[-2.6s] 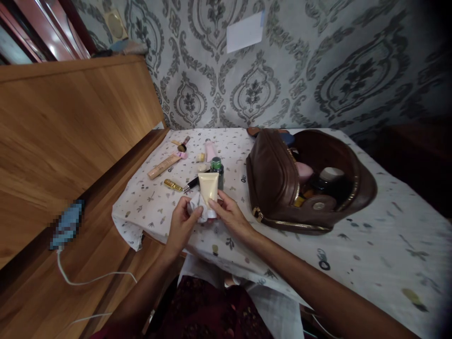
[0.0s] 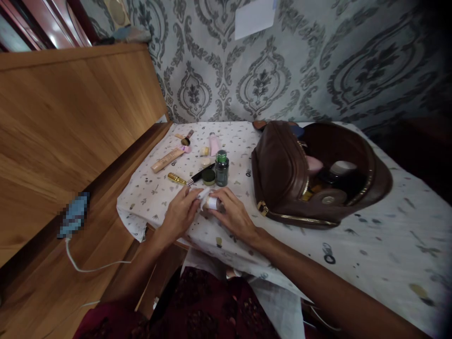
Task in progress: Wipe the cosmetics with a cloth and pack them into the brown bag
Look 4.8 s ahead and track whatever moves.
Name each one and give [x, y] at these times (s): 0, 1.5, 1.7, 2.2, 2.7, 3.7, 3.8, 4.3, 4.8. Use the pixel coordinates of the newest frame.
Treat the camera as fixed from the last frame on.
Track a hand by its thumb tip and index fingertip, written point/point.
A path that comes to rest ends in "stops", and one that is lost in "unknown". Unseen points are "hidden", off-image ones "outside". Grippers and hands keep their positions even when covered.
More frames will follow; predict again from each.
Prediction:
cream-yellow tube with white cap: [208, 202] [202, 197] [199, 194] [205, 203] [214, 222] [215, 204] [223, 206] [348, 195] [397, 115]
white wiping cloth: [203, 196] [181, 203] [176, 198] [191, 197] [204, 195] [206, 190] [206, 190] [274, 177] [281, 160]
left hand: [197, 198]/[203, 191] [179, 200]/[180, 199] [178, 196]/[177, 197] [197, 203]/[198, 197] [201, 198]/[207, 193] unknown
right hand: [211, 207]/[208, 199] [207, 204]/[213, 193] [211, 200]/[213, 188] [214, 196]/[215, 185] [207, 204]/[199, 196] [208, 211]/[207, 196] [214, 215]/[211, 196] [445, 198]/[426, 218] [422, 100]/[440, 112]

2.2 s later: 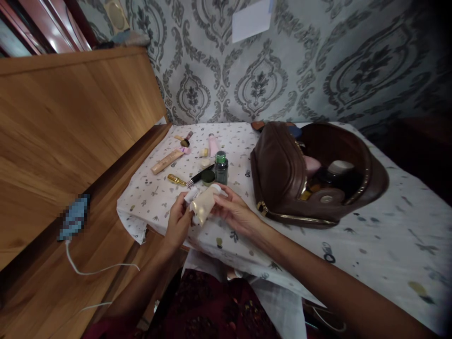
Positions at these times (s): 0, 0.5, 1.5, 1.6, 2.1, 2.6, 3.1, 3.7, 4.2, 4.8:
cream-yellow tube with white cap: [204, 203] [213, 223] [215, 205] [223, 206] [356, 192] [408, 111] hidden hidden hidden hidden
white wiping cloth: [191, 198] [203, 196] [205, 191] [205, 191] [272, 177] [278, 160] [276, 169] [278, 171] [274, 173] [274, 174]
left hand: [197, 204]/[197, 198] [200, 198]/[206, 194] unknown
right hand: [213, 196]/[215, 186] [207, 205]/[198, 197] [207, 212]/[206, 197] [213, 215]/[210, 196] [434, 195]/[418, 214] [412, 101]/[428, 112] [304, 128]/[295, 128] [302, 128]/[290, 129] [301, 147]/[290, 139] [291, 148]/[288, 141]

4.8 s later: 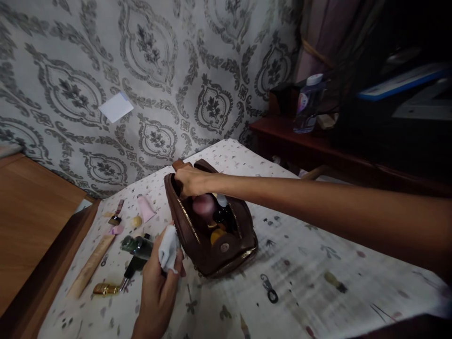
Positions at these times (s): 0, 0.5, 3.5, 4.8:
white wiping cloth: [169, 249] [168, 251] [85, 286] hidden
pink tube with silver cap: [145, 208] [145, 208] [116, 299] [129, 300]
left hand: [178, 250]/[179, 239] [177, 252]/[175, 230] [83, 291]/[85, 280] unknown
right hand: [185, 198]/[182, 191] [189, 195]/[180, 190] outside/[120, 306] [125, 334]/[130, 306]

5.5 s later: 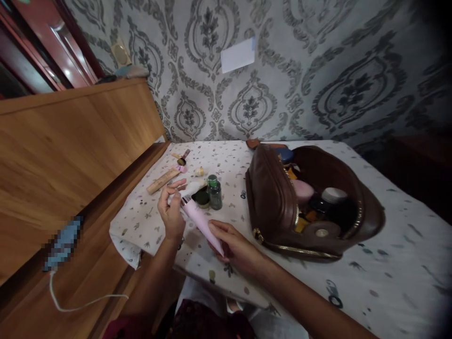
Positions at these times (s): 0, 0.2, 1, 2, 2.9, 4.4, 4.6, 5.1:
white wiping cloth: [191, 188] [189, 200] [178, 211] [204, 228] [184, 221] [172, 219] [168, 221] [173, 224]
pink tube with silver cap: [202, 224] [201, 225] [199, 229] [190, 226] [194, 244] [193, 231] [190, 231] [185, 226]
left hand: [178, 192]/[180, 198] [179, 191]/[179, 198] [181, 206]/[180, 212] [206, 247]/[210, 239] [182, 217]/[186, 217] [174, 220]/[173, 226] [167, 216]/[166, 224] [203, 224]/[201, 227]
right hand: [207, 225]/[205, 234] [206, 227]/[205, 236] [204, 238]/[200, 223] [212, 243]/[201, 219] [196, 261]/[198, 249] [202, 238]/[205, 234] [202, 237]/[203, 232] [204, 234]/[205, 234]

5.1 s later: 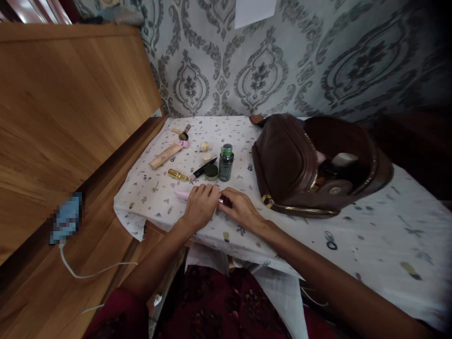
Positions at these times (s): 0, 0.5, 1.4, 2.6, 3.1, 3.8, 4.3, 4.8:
white wiping cloth: [185, 196] [190, 199] [213, 202] hidden hidden [193, 200] [189, 191] [220, 201]
pink tube with silver cap: [198, 196] [203, 197] [196, 194] [204, 198] [204, 197] [204, 195] [207, 192] [205, 177]
left hand: [217, 193]/[214, 196] [189, 183]/[188, 188] [215, 207]/[215, 190] [195, 198]/[208, 191] [197, 204]/[209, 192] [191, 199]/[200, 186] [187, 190]/[192, 179] [216, 202]/[216, 185]
right hand: [217, 203]/[218, 203] [217, 203]/[213, 197] [218, 204]/[213, 198] [216, 205]/[212, 199] [217, 205]/[211, 197] [218, 199]/[215, 198] [220, 193]/[220, 200] [227, 187]/[222, 191]

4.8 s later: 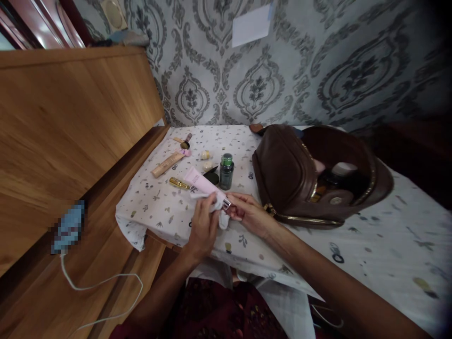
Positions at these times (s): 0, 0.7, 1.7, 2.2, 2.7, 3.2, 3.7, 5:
white wiping cloth: [220, 211] [226, 222] [267, 220] [264, 222] [266, 222] [265, 223] [265, 223] [208, 197]
pink tube with silver cap: [206, 186] [198, 195] outside [325, 139] [299, 148] [298, 148] [302, 146] [302, 145]
left hand: [217, 211]/[217, 195] [222, 206]/[214, 195] [266, 195]/[259, 205] [264, 198]/[256, 209] [269, 199]/[261, 210] [266, 200]/[258, 212] [268, 201]/[258, 212] [202, 183]/[201, 181]
right hand: [227, 197]/[223, 201] [228, 212]/[228, 206] outside [339, 119]/[352, 132] [315, 141]/[316, 145] [314, 141]/[309, 140] [314, 134]/[307, 128] [216, 205]/[218, 209]

